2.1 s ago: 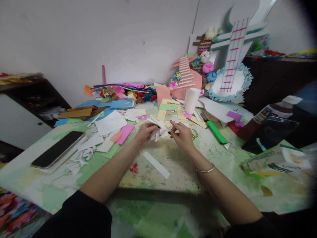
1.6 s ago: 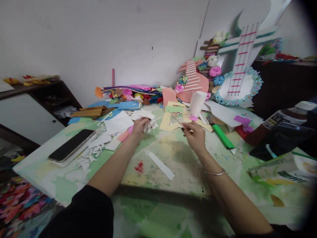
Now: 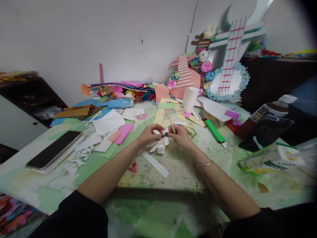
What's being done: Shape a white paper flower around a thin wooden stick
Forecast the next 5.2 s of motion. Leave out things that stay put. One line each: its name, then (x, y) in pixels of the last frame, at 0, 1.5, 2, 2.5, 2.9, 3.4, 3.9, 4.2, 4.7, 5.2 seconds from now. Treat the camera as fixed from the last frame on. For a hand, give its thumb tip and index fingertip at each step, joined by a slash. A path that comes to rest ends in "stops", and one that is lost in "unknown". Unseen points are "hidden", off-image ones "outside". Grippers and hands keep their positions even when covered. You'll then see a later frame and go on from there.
left hand: (165, 137)/(164, 131) (164, 132)/(164, 132) (160, 132)/(161, 130) (163, 137)/(163, 134) (161, 133)/(157, 130) (161, 135)/(162, 136) (165, 137)/(162, 136) (163, 138)/(162, 138) stops
right hand: (165, 133)/(168, 133) (165, 134)/(167, 132) (165, 138)/(166, 135) (166, 138)/(167, 134) (165, 136)/(165, 134) (166, 136)/(166, 134) (166, 136)/(165, 133) (164, 138)/(166, 135) (165, 138)/(165, 135) (165, 141)/(166, 137)

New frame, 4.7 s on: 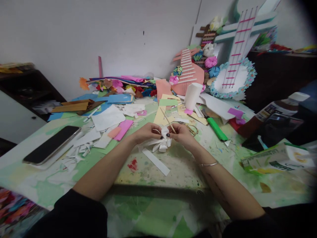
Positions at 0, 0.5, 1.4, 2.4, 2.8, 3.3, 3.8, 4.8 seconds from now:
left hand: (163, 139)/(164, 136) (164, 137)/(162, 136) (166, 130)/(165, 129) stops
right hand: (166, 136)/(167, 132) (167, 138)/(167, 134) (166, 132)/(167, 133) (171, 129)/(163, 127) (170, 129)/(165, 120) (171, 128)/(164, 128) stops

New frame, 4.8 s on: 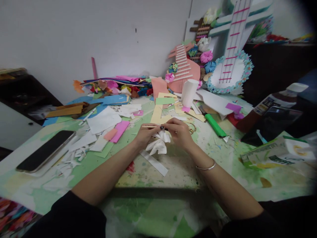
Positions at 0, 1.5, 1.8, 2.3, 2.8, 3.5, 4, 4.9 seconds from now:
left hand: (163, 127)/(162, 129) (156, 129)/(163, 126) (158, 129)/(160, 126) (160, 128)/(159, 126) (163, 129)/(162, 129) (163, 129)/(162, 129) (160, 124)/(161, 129) (162, 131)/(162, 128)

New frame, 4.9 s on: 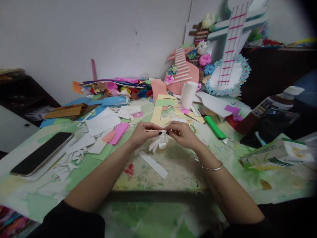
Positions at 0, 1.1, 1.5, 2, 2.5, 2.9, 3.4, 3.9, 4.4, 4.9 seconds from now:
white paper flower: (159, 141) (159, 134) (160, 132) (161, 133) (161, 130) (159, 133) (156, 127) (154, 128) (151, 128) (151, 128)
left hand: (162, 133)/(162, 130) (161, 137)/(165, 124) (160, 132)/(161, 125) (161, 132)/(159, 127) (162, 129)/(160, 127) (162, 128)/(157, 127) (158, 125)/(153, 123) stops
right hand: (170, 133)/(162, 131) (169, 128)/(164, 125) (168, 128)/(165, 124) (169, 127)/(166, 124) (169, 126)/(164, 125) (168, 127)/(162, 126) (170, 127)/(165, 119) (178, 120)/(174, 116) (171, 128)/(170, 133) (170, 128)/(169, 132)

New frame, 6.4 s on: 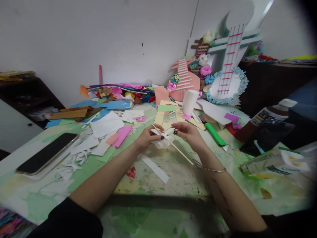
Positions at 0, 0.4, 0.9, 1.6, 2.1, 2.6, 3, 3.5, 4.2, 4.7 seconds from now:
white paper flower: (162, 138) (163, 141) (163, 142) (162, 142) (161, 142) (161, 141) (157, 136) (155, 134) (155, 134) (162, 140)
thin wooden stick: (173, 145) (174, 150) (175, 150) (175, 149) (173, 146) (172, 145) (167, 136) (168, 135) (180, 128) (171, 131)
left hand: (164, 137)/(162, 131) (165, 140)/(164, 136) (165, 141)/(164, 138) (165, 142)/(164, 138) (165, 141)/(164, 138) (165, 142)/(163, 138) (162, 135)/(159, 132) (160, 133)/(158, 128) (160, 134)/(158, 126) (165, 142)/(168, 134)
right hand: (174, 132)/(172, 127) (171, 137)/(171, 134) (170, 137)/(172, 136) (170, 134)/(172, 135) (171, 133)/(173, 134) (171, 133)/(173, 135) (170, 140)/(167, 140) (175, 138)/(173, 138) (185, 132)/(181, 130) (175, 134)/(169, 130)

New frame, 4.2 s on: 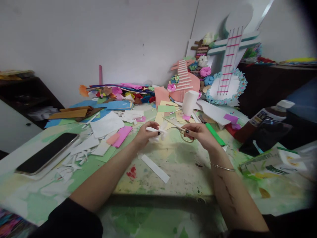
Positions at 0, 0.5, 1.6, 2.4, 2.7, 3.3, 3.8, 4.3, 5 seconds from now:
white paper flower: (156, 134) (163, 140) (161, 148) (163, 149) (164, 150) (164, 148) (164, 147) (162, 146) (163, 139)
thin wooden stick: (181, 128) (172, 131) (165, 134) (163, 135) (164, 136) (165, 135) (165, 135) (165, 135) (170, 132)
left hand: (161, 134)/(158, 126) (165, 142)/(168, 134) (166, 140)/(167, 137) (165, 137)/(162, 139) (166, 139)/(166, 138) (167, 135)/(166, 139) (167, 137)/(166, 135) (165, 135)/(166, 135) (167, 139)/(167, 134)
right hand: (185, 132)/(182, 130) (176, 134)/(170, 131) (172, 137)/(166, 132) (170, 137)/(163, 135) (170, 137)/(164, 136) (170, 137)/(168, 137) (173, 137)/(165, 135) (171, 138)/(165, 136) (172, 134)/(168, 131)

